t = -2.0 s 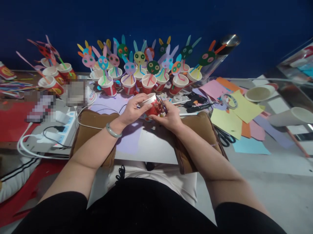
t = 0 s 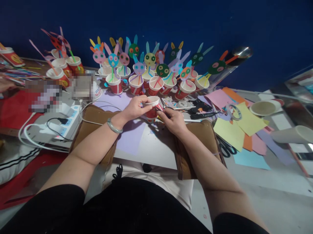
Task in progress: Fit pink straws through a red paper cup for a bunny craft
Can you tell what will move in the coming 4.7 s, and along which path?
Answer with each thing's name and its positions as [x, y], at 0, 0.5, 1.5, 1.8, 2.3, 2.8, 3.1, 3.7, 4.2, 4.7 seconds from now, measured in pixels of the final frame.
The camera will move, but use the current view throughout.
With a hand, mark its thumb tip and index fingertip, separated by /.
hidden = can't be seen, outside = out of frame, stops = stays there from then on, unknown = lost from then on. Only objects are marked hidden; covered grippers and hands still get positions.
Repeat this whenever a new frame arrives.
red paper cup: [153, 107] [154, 108] [153, 109] [153, 109] [154, 110] [151, 113] [151, 115] [151, 117] [153, 113] [153, 116]
left hand: [153, 107]/[153, 107] [153, 107]/[152, 107] [154, 107]/[151, 108] [153, 108]/[151, 108] [153, 108]/[151, 108] [154, 108]/[150, 109] [154, 110]/[149, 111] [155, 111]/[149, 111] [160, 111]/[150, 111] [160, 111]/[148, 112]
right hand: [157, 112]/[161, 118] [158, 110]/[163, 118] [158, 111]/[165, 118] [158, 111]/[164, 119] [158, 111]/[166, 119] [160, 111]/[166, 113] stops

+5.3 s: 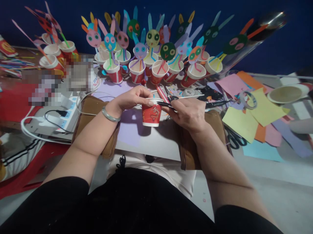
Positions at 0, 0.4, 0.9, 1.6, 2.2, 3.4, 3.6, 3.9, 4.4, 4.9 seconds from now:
red paper cup: [152, 113] [149, 117] [148, 119] [147, 120] [155, 107] [162, 99] stops
small black scissors: [166, 105] [165, 108] [165, 110] [164, 111] [173, 99] [170, 98] [170, 98] [170, 98] [170, 99] [172, 93]
left hand: [158, 106]/[146, 106] [157, 110]/[145, 109] [155, 113]/[144, 111] [155, 114]/[144, 113] [158, 101]/[151, 102] [164, 97]/[158, 97] [164, 97]/[158, 98] [165, 97]/[159, 98] [164, 97]/[159, 98] [160, 96]/[157, 95]
right hand: [161, 108]/[171, 109] [160, 111]/[172, 113] [160, 112]/[173, 114] [160, 114]/[172, 116] [166, 104]/[177, 108] [165, 101]/[168, 108] [164, 100]/[169, 108] [164, 100]/[169, 108] [165, 100]/[169, 107] [172, 92]/[177, 103]

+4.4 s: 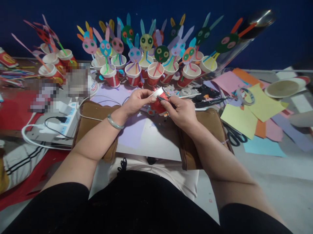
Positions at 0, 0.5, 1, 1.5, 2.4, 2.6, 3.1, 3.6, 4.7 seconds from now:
red paper cup: [159, 101] [159, 101] [154, 104] [153, 108] [149, 117] [148, 118] [148, 120] [152, 107] [158, 93]
small black scissors: [166, 99] [168, 94] [169, 98] [164, 100] [162, 106] [161, 107] [161, 108] [179, 97] [174, 99]
left hand: [160, 98]/[156, 99] [156, 97]/[154, 96] [154, 96]/[152, 98] [154, 100]/[151, 101] [154, 106]/[146, 106] [153, 107]/[145, 107] [153, 109]/[146, 110] [153, 97]/[149, 97] [154, 93]/[150, 92]
right hand: [162, 101]/[166, 108] [168, 93]/[174, 103] [162, 101]/[171, 103] [160, 104]/[167, 102] [158, 109]/[167, 110] [158, 111]/[167, 112] [157, 112]/[168, 114] [172, 99]/[173, 100] [163, 101]/[171, 99]

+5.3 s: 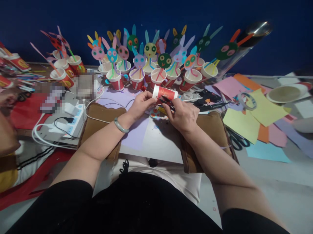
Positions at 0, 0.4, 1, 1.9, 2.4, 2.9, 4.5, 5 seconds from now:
red paper cup: [165, 94] [166, 96] [166, 97] [164, 96] [159, 96] [155, 95] [157, 98] [160, 100]
small black scissors: [168, 103] [167, 103] [166, 103] [165, 102] [181, 94] [184, 99] [189, 97] [187, 98]
left hand: [159, 98]/[152, 100] [160, 100]/[153, 102] [159, 102]/[154, 102] [158, 99]/[152, 100] [161, 99]/[152, 103] [157, 105]/[155, 107] [163, 107]/[157, 85] [163, 111]/[157, 90]
right hand: [163, 105]/[170, 105] [163, 104]/[169, 105] [163, 104]/[169, 107] [163, 105]/[169, 108] [173, 97]/[180, 102] [171, 96]/[181, 101] [180, 92]/[184, 100] [179, 92]/[182, 100]

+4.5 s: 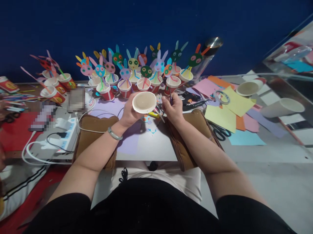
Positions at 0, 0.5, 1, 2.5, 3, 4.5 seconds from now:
red paper cup: [144, 103] [147, 105] [134, 93] [110, 101] [112, 103] [112, 103]
small black scissors: [171, 99] [170, 100] [169, 100] [115, 96] [124, 95] [166, 104]
left hand: [151, 111]/[143, 93] [151, 114]/[143, 96] [133, 91]/[141, 96] [151, 120]/[150, 121] [149, 121]/[150, 120] [144, 122]/[145, 118]
right hand: [162, 96]/[168, 102] [162, 97]/[167, 103] [161, 97]/[165, 103] [114, 101]/[114, 101] [120, 98]/[118, 97] [161, 105]/[163, 106]

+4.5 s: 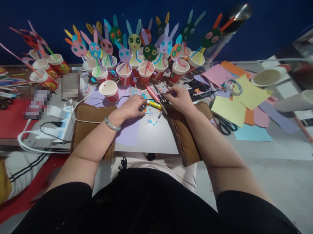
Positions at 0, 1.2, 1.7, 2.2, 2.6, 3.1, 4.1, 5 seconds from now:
light blue paper bunny face with orange eyes: [144, 108] [138, 105] [144, 114] [139, 119] [135, 123] stops
left hand: [144, 112]/[145, 108] [139, 108]/[141, 108] [140, 117]/[149, 114] unknown

